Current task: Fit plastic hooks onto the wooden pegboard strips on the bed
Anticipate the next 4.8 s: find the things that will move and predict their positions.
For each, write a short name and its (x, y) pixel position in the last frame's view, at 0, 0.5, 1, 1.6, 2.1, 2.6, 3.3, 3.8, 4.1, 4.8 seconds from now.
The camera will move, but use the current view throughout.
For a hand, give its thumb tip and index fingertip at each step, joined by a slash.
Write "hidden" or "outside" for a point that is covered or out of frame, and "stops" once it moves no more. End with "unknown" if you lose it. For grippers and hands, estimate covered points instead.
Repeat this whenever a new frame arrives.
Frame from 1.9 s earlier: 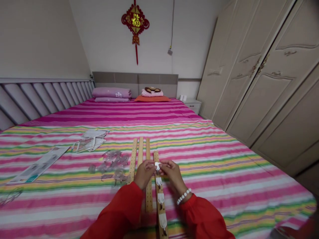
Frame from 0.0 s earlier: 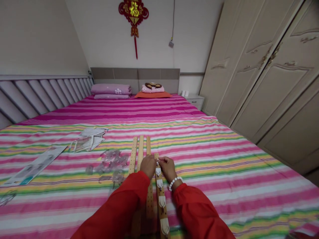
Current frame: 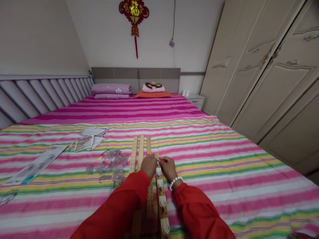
clear plastic hook: hidden hidden hidden hidden hidden (109, 195) (106, 200) (126, 198) (144, 199) (156, 164)
left hand: (156, 161)/(157, 164) (156, 162)/(157, 163) (148, 167)/(151, 164) (108, 191)/(112, 185) (108, 193)/(113, 189) (115, 192)/(111, 186) (112, 198)/(105, 190) (128, 199)/(123, 180) (144, 202)/(142, 179) (157, 162)/(154, 162)
right hand: (157, 159)/(158, 159) (158, 160)/(157, 159) (160, 163)/(160, 160) (163, 170)/(164, 169) (168, 186)/(169, 181) (168, 190)/(169, 182) (169, 190)/(170, 182) (167, 189)/(167, 185) (159, 188)/(154, 183) (160, 162)/(161, 162)

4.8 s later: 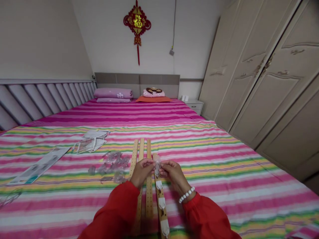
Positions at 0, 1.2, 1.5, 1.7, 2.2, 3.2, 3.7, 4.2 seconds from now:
clear plastic hook: (157, 165) (155, 156) stops
left hand: (158, 163)/(154, 164) (152, 156)/(153, 155) (152, 156)/(152, 155) (153, 154)/(153, 155) (158, 155)/(154, 157) (158, 152)/(152, 156) (154, 153)/(153, 158) (104, 186)/(103, 183)
right hand: (160, 164)/(161, 164) (156, 155)/(160, 158) (156, 156)/(159, 155) (157, 155)/(161, 154) (157, 155)/(161, 153) (157, 158)/(160, 151) (157, 158)/(160, 152) (166, 166)/(169, 162)

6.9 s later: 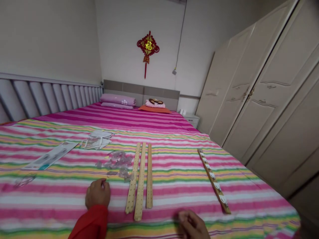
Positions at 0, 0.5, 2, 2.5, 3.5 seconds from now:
wooden pegboard strip: (150, 174) (150, 171) (155, 178) stops
clear plastic hook: hidden hidden (108, 172) (138, 189) (156, 206)
left hand: (103, 182)/(105, 180) (103, 183)/(105, 181) (108, 173)/(107, 173) (138, 191)/(137, 190) (152, 207)/(155, 203)

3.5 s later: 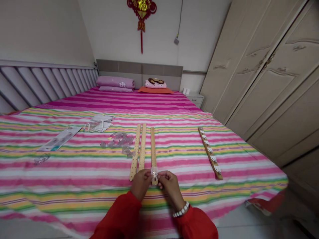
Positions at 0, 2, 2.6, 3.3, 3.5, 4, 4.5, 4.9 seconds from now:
clear plastic hook: hidden hidden hidden (133, 156) (140, 161) (154, 170) (158, 169) (158, 168)
left hand: (152, 176)/(154, 173) (156, 169)/(154, 170) (136, 157)/(138, 155) (134, 157)/(132, 159) (140, 160)/(138, 162) (152, 172)/(153, 172) (156, 172)/(155, 165) (158, 170)/(156, 168)

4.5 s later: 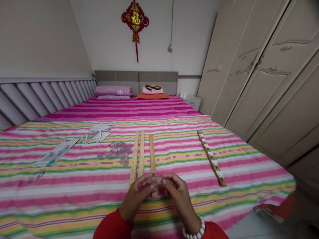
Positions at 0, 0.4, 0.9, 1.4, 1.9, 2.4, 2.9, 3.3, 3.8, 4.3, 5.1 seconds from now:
clear plastic hook: (157, 180) (157, 179) (153, 166) (153, 171) stops
left hand: (155, 184)/(155, 176) (157, 181)/(156, 179) (154, 168)/(153, 166) (150, 174)/(153, 170) (149, 174)/(153, 167) (150, 173)/(154, 168) (151, 174)/(155, 168) (152, 176)/(156, 168) (145, 169)/(148, 163) (128, 165)/(128, 163) (139, 168)/(136, 169)
right hand: (163, 180)/(162, 179) (161, 174)/(160, 177) (156, 165)/(157, 164) (156, 169)/(156, 168) (156, 169)/(157, 168) (156, 169)/(157, 167) (154, 173)/(155, 166) (152, 173)/(153, 167) (154, 168)/(156, 164) (156, 165)/(156, 166) (160, 165)/(159, 166)

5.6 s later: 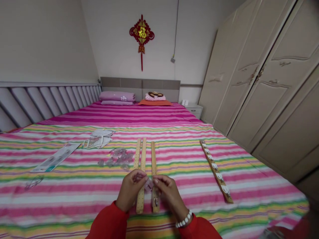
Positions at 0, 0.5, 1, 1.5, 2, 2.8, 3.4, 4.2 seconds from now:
clear plastic hook: (149, 185) (156, 171) stops
left hand: (148, 177)/(145, 177) (154, 168)/(152, 169) (153, 167)/(151, 167) (151, 168)/(152, 168) (150, 169)/(152, 167) (152, 169)/(155, 167) (149, 170)/(157, 169) (125, 161)/(127, 160)
right hand: (155, 180)/(153, 178) (159, 171)/(160, 172) (157, 168)/(158, 170) (157, 169)/(158, 171) (157, 171)/(158, 171) (152, 172)/(157, 170) (156, 173)/(158, 169) (160, 168)/(160, 170)

